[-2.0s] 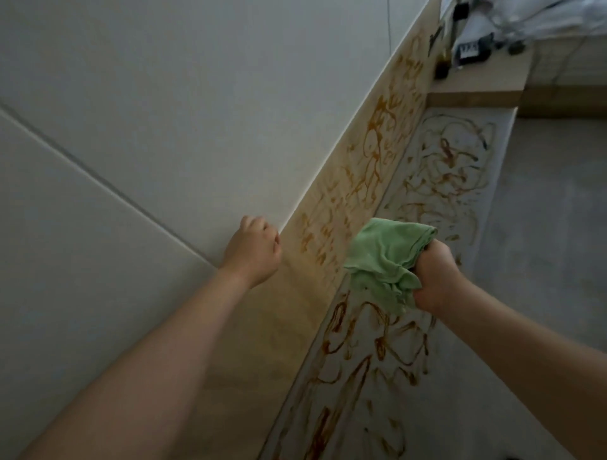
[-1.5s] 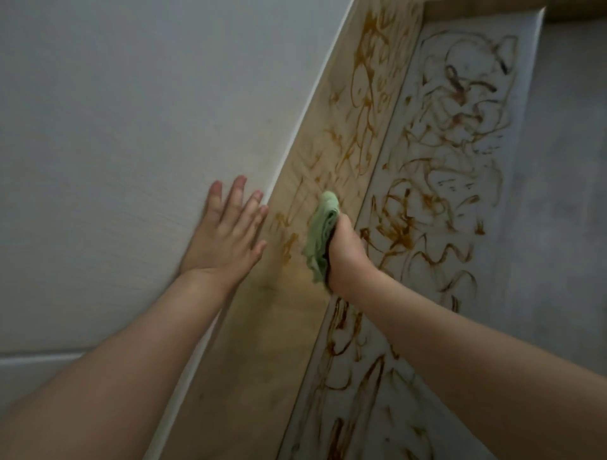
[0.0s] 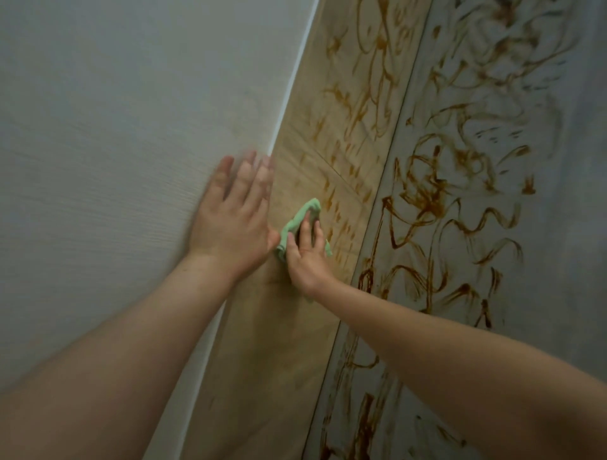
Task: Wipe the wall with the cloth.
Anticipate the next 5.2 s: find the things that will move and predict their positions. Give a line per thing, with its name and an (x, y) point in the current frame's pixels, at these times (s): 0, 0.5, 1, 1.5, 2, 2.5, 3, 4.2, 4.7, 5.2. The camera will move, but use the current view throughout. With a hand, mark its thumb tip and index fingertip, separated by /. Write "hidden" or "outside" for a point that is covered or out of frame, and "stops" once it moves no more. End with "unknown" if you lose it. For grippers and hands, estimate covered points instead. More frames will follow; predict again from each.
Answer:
green cloth: (303, 230) (347, 225) (347, 264) (355, 231) (366, 194) (358, 176) (336, 107) (332, 56) (326, 90) (339, 120)
left hand: (281, 217)/(271, 157) (292, 190)/(270, 137) (292, 188)/(272, 134) (292, 186)/(270, 133) (289, 184)/(266, 135) (290, 184)/(268, 133) (289, 184)/(267, 133) (284, 185)/(262, 139) (288, 184)/(270, 139) (334, 45)/outside
right hand: (287, 231)/(308, 209) (346, 217)/(353, 215) (355, 246)/(354, 260) (358, 214)/(361, 224) (369, 175)/(371, 186) (354, 175)/(360, 169) (332, 108)/(346, 89) (322, 60)/(336, 41) (320, 68)/(336, 56) (340, 99)/(352, 100)

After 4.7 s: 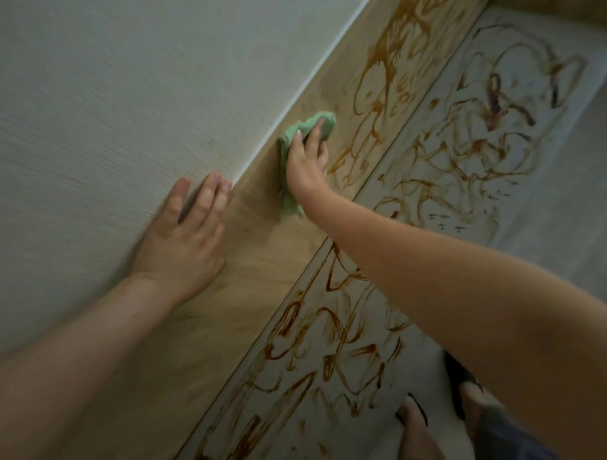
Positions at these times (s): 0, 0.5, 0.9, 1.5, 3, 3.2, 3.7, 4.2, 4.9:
green cloth: (302, 150) (310, 173) (340, 184) (326, 221) (362, 180) (360, 166) (379, 99) (403, 32) (409, 27)
left hand: (228, 239)/(225, 189) (319, 121)/(330, 58) (317, 118)/(320, 56) (318, 120)/(320, 59) (309, 120)/(312, 60) (310, 120)/(312, 59) (311, 117)/(311, 59) (308, 114)/(298, 67) (392, 5)/outside
right hand: (301, 130)/(323, 120) (316, 155)/(329, 156) (351, 168)/(353, 176) (340, 206)/(327, 221) (372, 162)/(359, 179) (374, 150)/(365, 166) (378, 85)/(388, 88) (400, 24)/(408, 25) (407, 13)/(421, 10)

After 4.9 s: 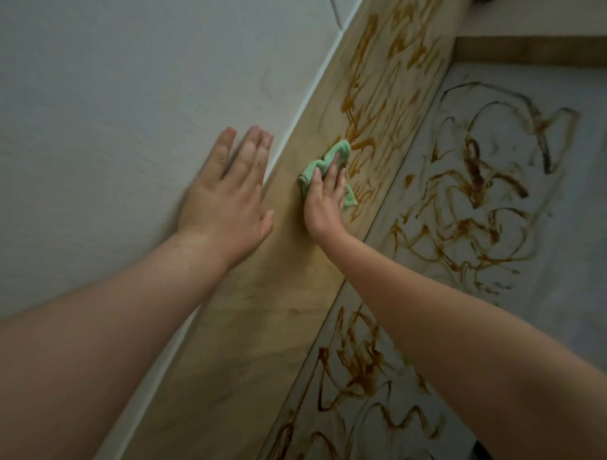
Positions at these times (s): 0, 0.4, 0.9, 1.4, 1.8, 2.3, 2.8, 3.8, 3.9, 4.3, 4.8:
green cloth: (328, 175) (349, 216) (349, 251) (332, 196) (332, 240) (378, 278) (292, 362) (265, 393) (242, 372) hidden hidden
left hand: (279, 203)/(266, 135) (282, 208)/(273, 149) (277, 207)/(263, 153) (279, 204)/(271, 146) (273, 204)/(263, 150) (343, 236)/(342, 241) (219, 353)/(286, 315) (196, 391)/(244, 382) (155, 429)/(211, 417) unknown
right hand: (319, 169)/(340, 153) (349, 205)/(358, 206) (357, 230)/(343, 247) (326, 185)/(342, 184) (351, 217)/(328, 219) (392, 228)/(347, 247) (321, 304)/(309, 294) (251, 316)/(276, 337) (224, 237)/(245, 285) unknown

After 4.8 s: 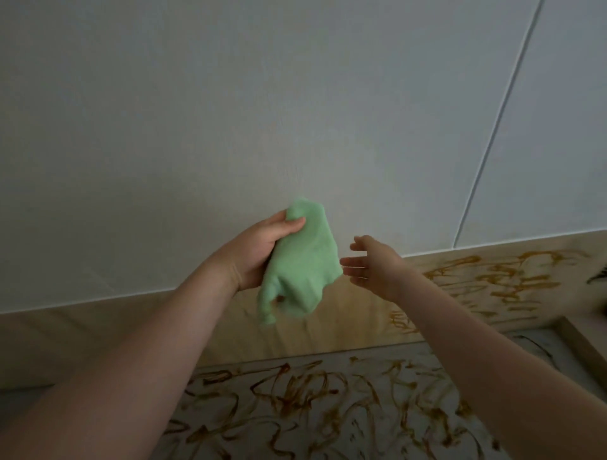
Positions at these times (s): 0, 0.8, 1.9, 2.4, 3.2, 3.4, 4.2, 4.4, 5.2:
green cloth: (302, 261) (298, 246) (309, 243) (416, 323) (425, 275) (424, 307) (483, 274) (463, 270) (412, 326)
left hand: (305, 222)/(318, 220) (268, 226)/(262, 213) (351, 206)/(360, 189) (384, 266)/(379, 266) (427, 252)/(448, 246) (427, 251)/(449, 247) (428, 252)/(451, 248) (428, 252)/(450, 247) (426, 272)/(443, 248)
right hand: (356, 241)/(349, 251) (318, 227)/(312, 210) (319, 212)/(299, 221) (439, 315)/(413, 304) (424, 269)/(438, 274) (431, 301)/(435, 309) (488, 266)/(500, 273) (456, 261)/(476, 262) (420, 321)/(422, 327)

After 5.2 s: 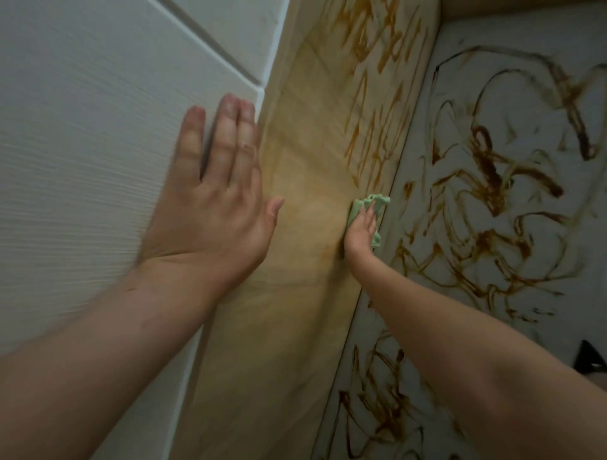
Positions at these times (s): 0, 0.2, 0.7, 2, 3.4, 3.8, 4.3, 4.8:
green cloth: (367, 218) (377, 219) (345, 175) (369, 130) outside outside outside outside
left hand: (284, 185)/(242, 110) (283, 190)/(245, 113) (282, 180)/(242, 104) (275, 178)/(236, 111) outside outside outside outside
right hand: (366, 205)/(374, 202) (380, 209)/(382, 213) (335, 177)/(351, 154) (375, 112)/(384, 121) outside outside outside outside

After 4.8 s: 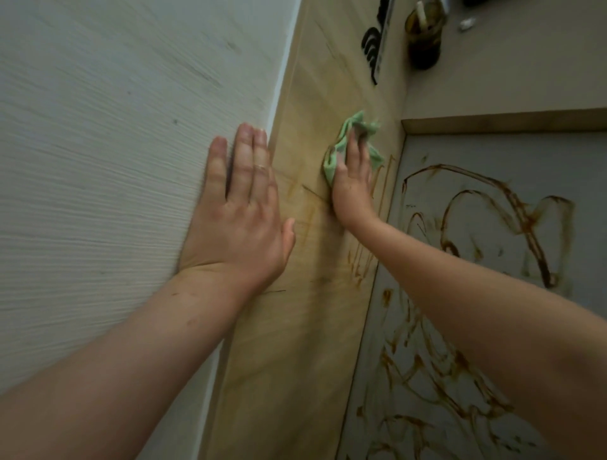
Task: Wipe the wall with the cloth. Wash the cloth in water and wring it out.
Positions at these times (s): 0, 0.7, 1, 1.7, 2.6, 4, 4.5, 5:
green cloth: (351, 148) (395, 161) (383, 216) (348, 180) (366, 220) outside hidden hidden
left hand: (300, 204)/(259, 132) (295, 203)/(257, 136) (297, 200)/(258, 132) (300, 202)/(260, 134) (304, 207)/(264, 138) outside unknown
right hand: (339, 154)/(352, 128) (398, 145)/(393, 159) (392, 200)/(384, 213) (338, 189)/(353, 159) (360, 220)/(371, 206) outside unknown

